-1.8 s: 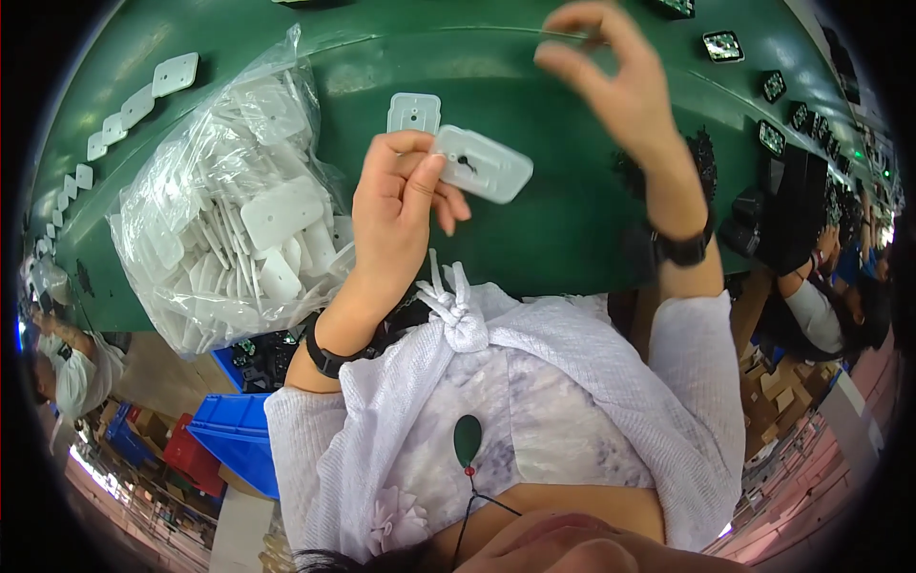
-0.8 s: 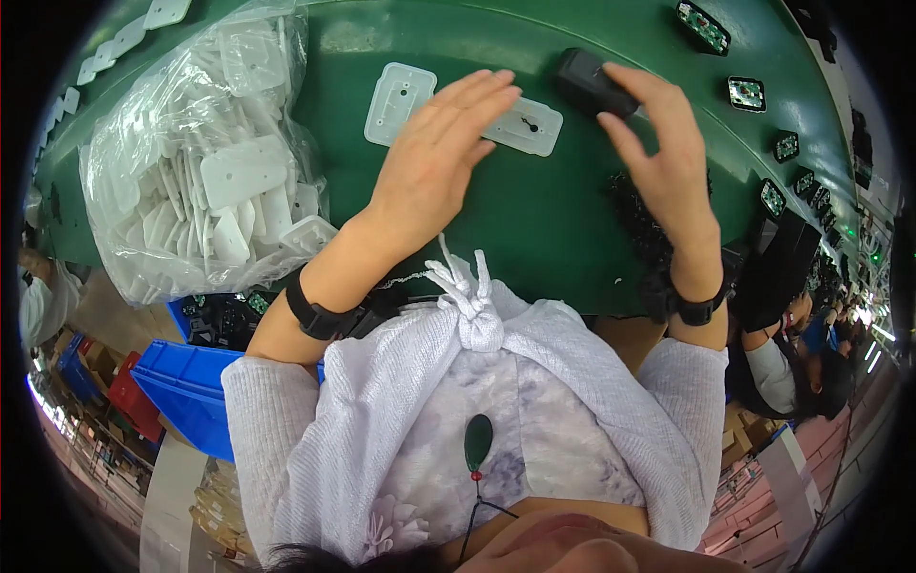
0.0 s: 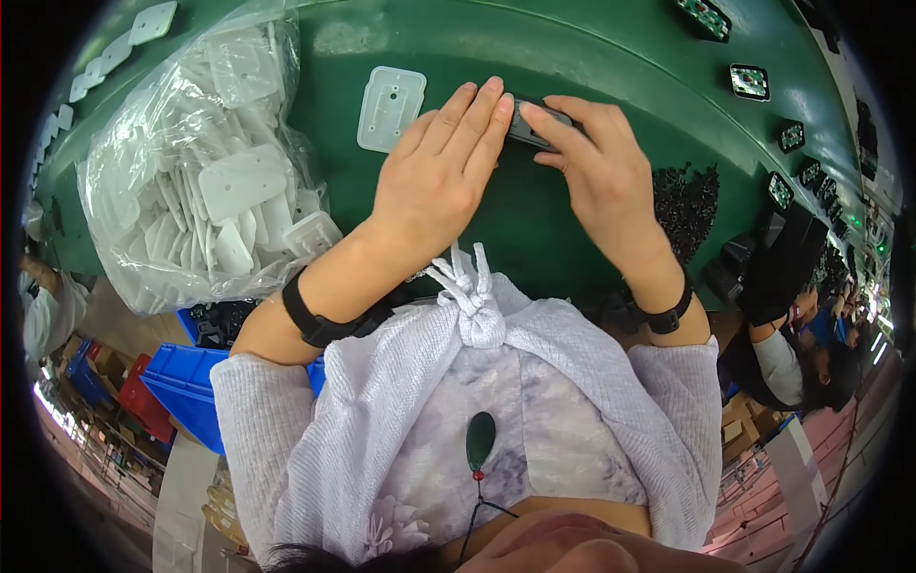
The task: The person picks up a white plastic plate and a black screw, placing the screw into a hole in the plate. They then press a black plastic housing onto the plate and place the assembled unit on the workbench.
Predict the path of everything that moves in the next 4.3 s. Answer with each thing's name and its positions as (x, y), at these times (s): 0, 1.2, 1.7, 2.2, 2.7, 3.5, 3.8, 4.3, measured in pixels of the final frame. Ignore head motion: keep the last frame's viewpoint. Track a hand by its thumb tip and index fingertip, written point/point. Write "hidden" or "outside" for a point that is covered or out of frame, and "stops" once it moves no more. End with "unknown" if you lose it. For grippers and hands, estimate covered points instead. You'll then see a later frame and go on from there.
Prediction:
white plastic plate: (527, 142) (521, 125) (525, 140) (527, 136) outside hidden hidden hidden
white plastic plate: (391, 109) (391, 109) (391, 109) (391, 109) (412, 97) (497, 136) (547, 184) (545, 156)
black plastic housing: (532, 123) (520, 76) (525, 92) (521, 86) hidden hidden hidden hidden
left hand: (479, 152)/(512, 101) (525, 131)/(510, 64) (528, 145)/(517, 80) (532, 155)/(511, 76) (417, 125)/(407, 56) (466, 126)/(459, 100) (519, 162)/(545, 149) (525, 150)/(540, 143)
right hand: (553, 149)/(534, 102) (533, 114)/(528, 61) (532, 112)/(526, 84) (528, 127)/(526, 72) outside (630, 174)/(640, 159) (621, 163)/(627, 158) (549, 150)/(553, 146)

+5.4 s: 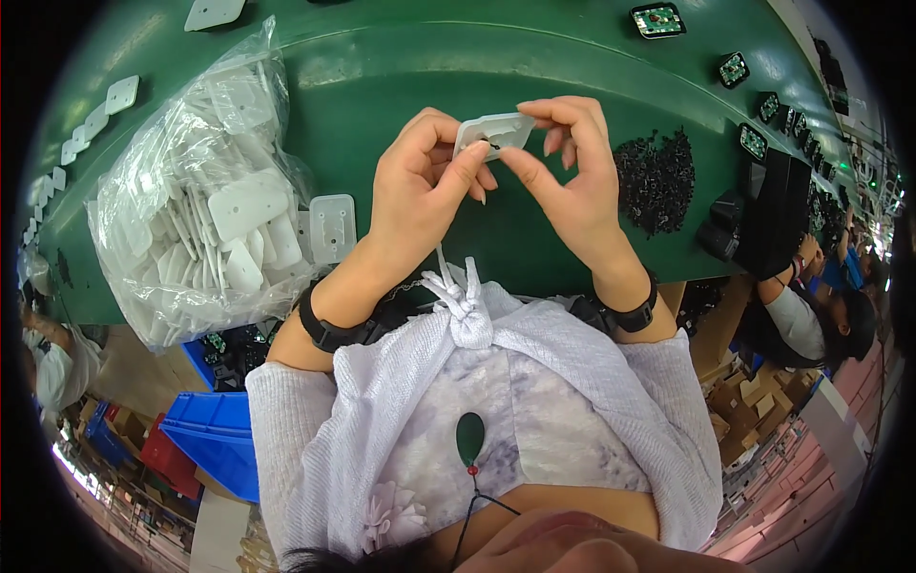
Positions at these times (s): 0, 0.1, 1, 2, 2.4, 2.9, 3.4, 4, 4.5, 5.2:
white plastic plate: (494, 136) (495, 139) (450, 134) (492, 125) hidden hidden hidden (489, 116) (494, 98) outside
white plastic plate: (332, 229) (332, 229) (332, 229) (332, 229) (332, 229) (332, 229) (332, 229) (332, 229) (332, 229) (355, 196)
black plastic housing: hidden hidden hidden (560, 74) (485, 127) (492, 119) (508, 119) (482, 92) (466, 78) hidden
small black screw: (491, 143) (491, 144) (447, 128) (503, 124) hidden hidden hidden hidden hidden hidden
left hand: (482, 146)/(478, 151) (483, 149)/(479, 154) (424, 103)/(431, 97) (454, 142)/(477, 92) (429, 144)/(476, 103) (449, 162)/(477, 114) (472, 126)/(480, 85) (488, 124)/(471, 109) (473, 134)/(444, 96) (354, 211)/(348, 186)
right hand: (505, 153)/(529, 112) (508, 151)/(530, 111) (557, 37)/outside (576, 99)/(576, 61) (521, 147)/(498, 111) (528, 146)/(492, 114) (525, 114)/(503, 88) (528, 109)/(502, 71) (510, 94)/(516, 29) outside

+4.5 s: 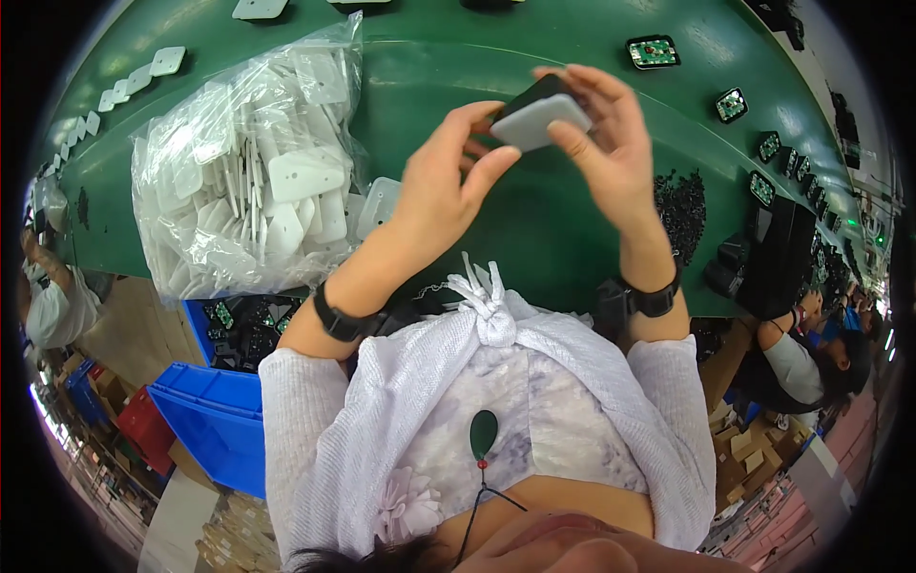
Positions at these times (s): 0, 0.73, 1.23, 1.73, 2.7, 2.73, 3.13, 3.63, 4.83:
white plastic plate: (541, 123) (568, 18) (554, 15) (554, 15) hidden hidden hidden hidden hidden
white plastic plate: (379, 209) (406, 189) (476, 162) (506, 167) (539, 180) (544, 180) (528, 165) (535, 146) (546, 162)
left hand: (516, 154)/(494, 117) (395, 207)/(396, 182) (442, 164)/(440, 143) (480, 167)/(492, 125) (519, 178)/(533, 167) (522, 178)/(536, 166) (524, 171)/(529, 152) (518, 164)/(518, 151) (514, 153)/(525, 138)
right hand: (553, 123)/(565, 68) (563, 18)/outside (618, 155)/(624, 137) (609, 188)/(615, 180) (576, 182)/(580, 172) (572, 179)/(575, 169) (547, 168)/(547, 157) (537, 165)/(544, 163) (541, 170)/(554, 163)

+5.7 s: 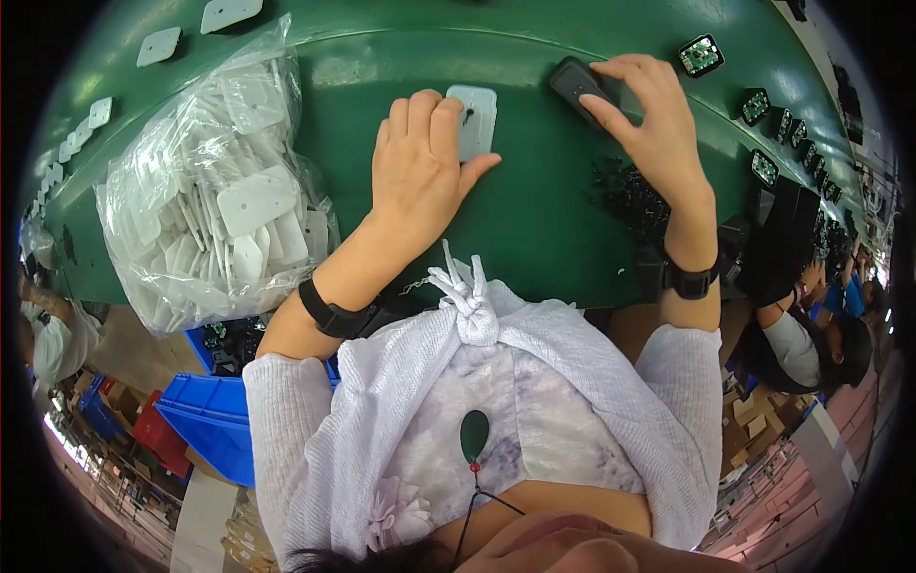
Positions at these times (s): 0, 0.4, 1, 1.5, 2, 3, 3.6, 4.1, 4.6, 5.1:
white plastic plate: (469, 123) (495, 121) (497, 120) (499, 119) (539, 90) (599, 14) stops
white plastic plate: (258, 199) (258, 199) (258, 199) (258, 199) (258, 199) (234, 182) (517, 180) (528, 149) (519, 142) (527, 140)
black plastic housing: (582, 90) (575, 92) (500, 126) (493, 96) (538, 48) hidden hidden hidden hidden hidden
small black screw: (468, 115) (506, 121) hidden hidden hidden hidden hidden hidden hidden hidden
small black screw: hidden hidden hidden hidden hidden hidden hidden (559, 146) (527, 151) (515, 150)
left hand: (486, 159)/(459, 102) (459, 143)/(477, 100) (431, 152)/(476, 109) (470, 131)/(465, 96) (458, 168)/(440, 135) (222, 219)/(223, 186) (498, 171)/(517, 164) (521, 160)/(531, 140) (504, 154)/(524, 139) (506, 159)/(507, 152)
right hand: (597, 96)/(603, 61) (588, 118)/(592, 76) (523, 144)/(499, 106) (514, 125)/(516, 64) (539, 87)/(545, 36) (630, 104)/(632, 92) (593, 162)/(599, 156) (567, 147)/(569, 138) (540, 156)/(540, 149) (528, 158)/(537, 156)

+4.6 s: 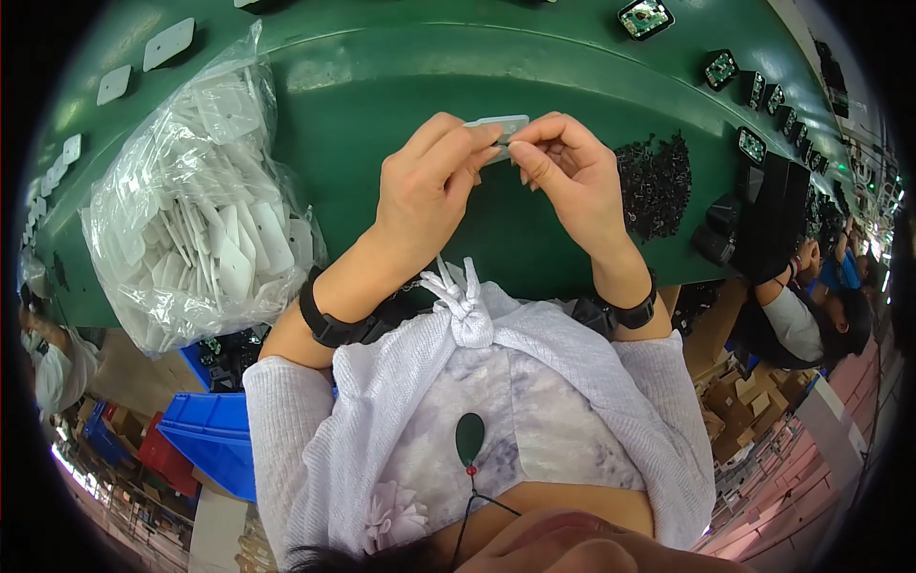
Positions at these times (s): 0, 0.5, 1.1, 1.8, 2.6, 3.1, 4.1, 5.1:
white plastic plate: (494, 135) (501, 133) (500, 147) (468, 121) (496, 145) (501, 126) (514, 85) outside
black plastic housing: (644, 17) (644, 17) (644, 17) (619, 12) (512, 127) (514, 125) hidden hidden
small black screw: (502, 143) (490, 144) (474, 129) (457, 113) hidden hidden hidden hidden
left hand: (479, 148)/(498, 131) (481, 154)/(482, 146) (482, 155)/(481, 151) (456, 91)/(457, 77) (444, 131)/(483, 88) (454, 155)/(492, 107) (470, 157)/(441, 119) (217, 199)/(194, 167)
right hand: (516, 147)/(516, 140) (505, 151)/(514, 148) (498, 162)/(512, 132) outside (533, 139)/(522, 99) (520, 147)/(505, 111) (531, 69)/(534, 15) outside

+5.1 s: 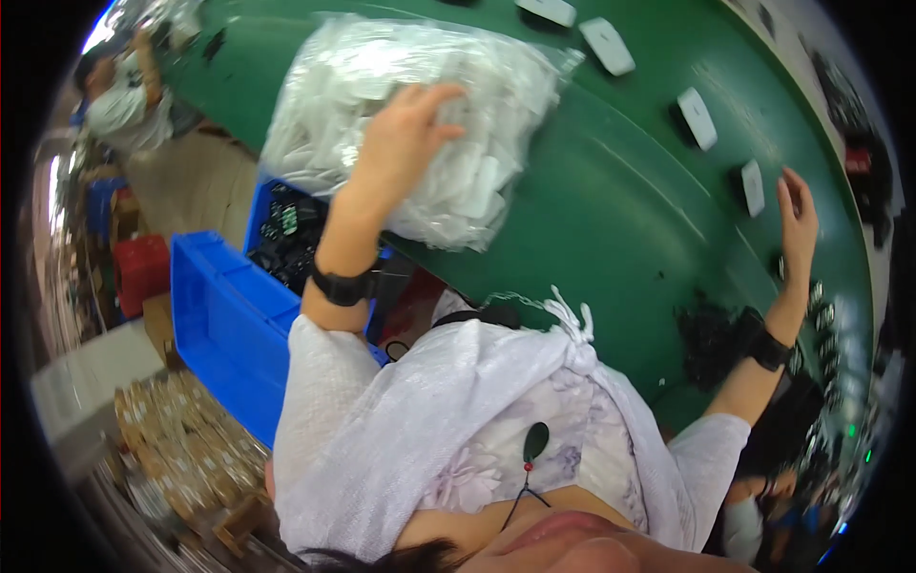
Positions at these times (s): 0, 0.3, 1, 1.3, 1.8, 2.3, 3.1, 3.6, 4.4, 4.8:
white plastic plate: hidden hidden (619, 223) (643, 240) (657, 244) (662, 233) (655, 237) (656, 242) (617, 219) (630, 223)
black plastic housing: (795, 265) (795, 265) (795, 265) (795, 265) (795, 265) (795, 265) (795, 265) (795, 265) (773, 238) (737, 237)
small black screw: hidden hidden hidden (661, 271) (658, 248) (653, 244) (648, 240) (653, 241) (618, 212) (631, 216)
left hand: (451, 127)/(460, 91) (421, 114)/(426, 96) (602, 209)/(615, 183) (631, 236)/(651, 231) (647, 242)/(657, 242) (642, 238)/(656, 234) (644, 245)/(644, 239) (647, 237)/(646, 234) (629, 186)/(627, 181) (618, 236)/(648, 200)
right hand: (782, 182)/(784, 166) (726, 252)/(728, 239) (649, 276)/(656, 270) (670, 261)/(682, 243) (663, 247)/(679, 229) (652, 254)/(655, 249) (652, 247)/(655, 248) (661, 249)/(684, 237) (784, 217)/(798, 228) (731, 238)/(750, 220)

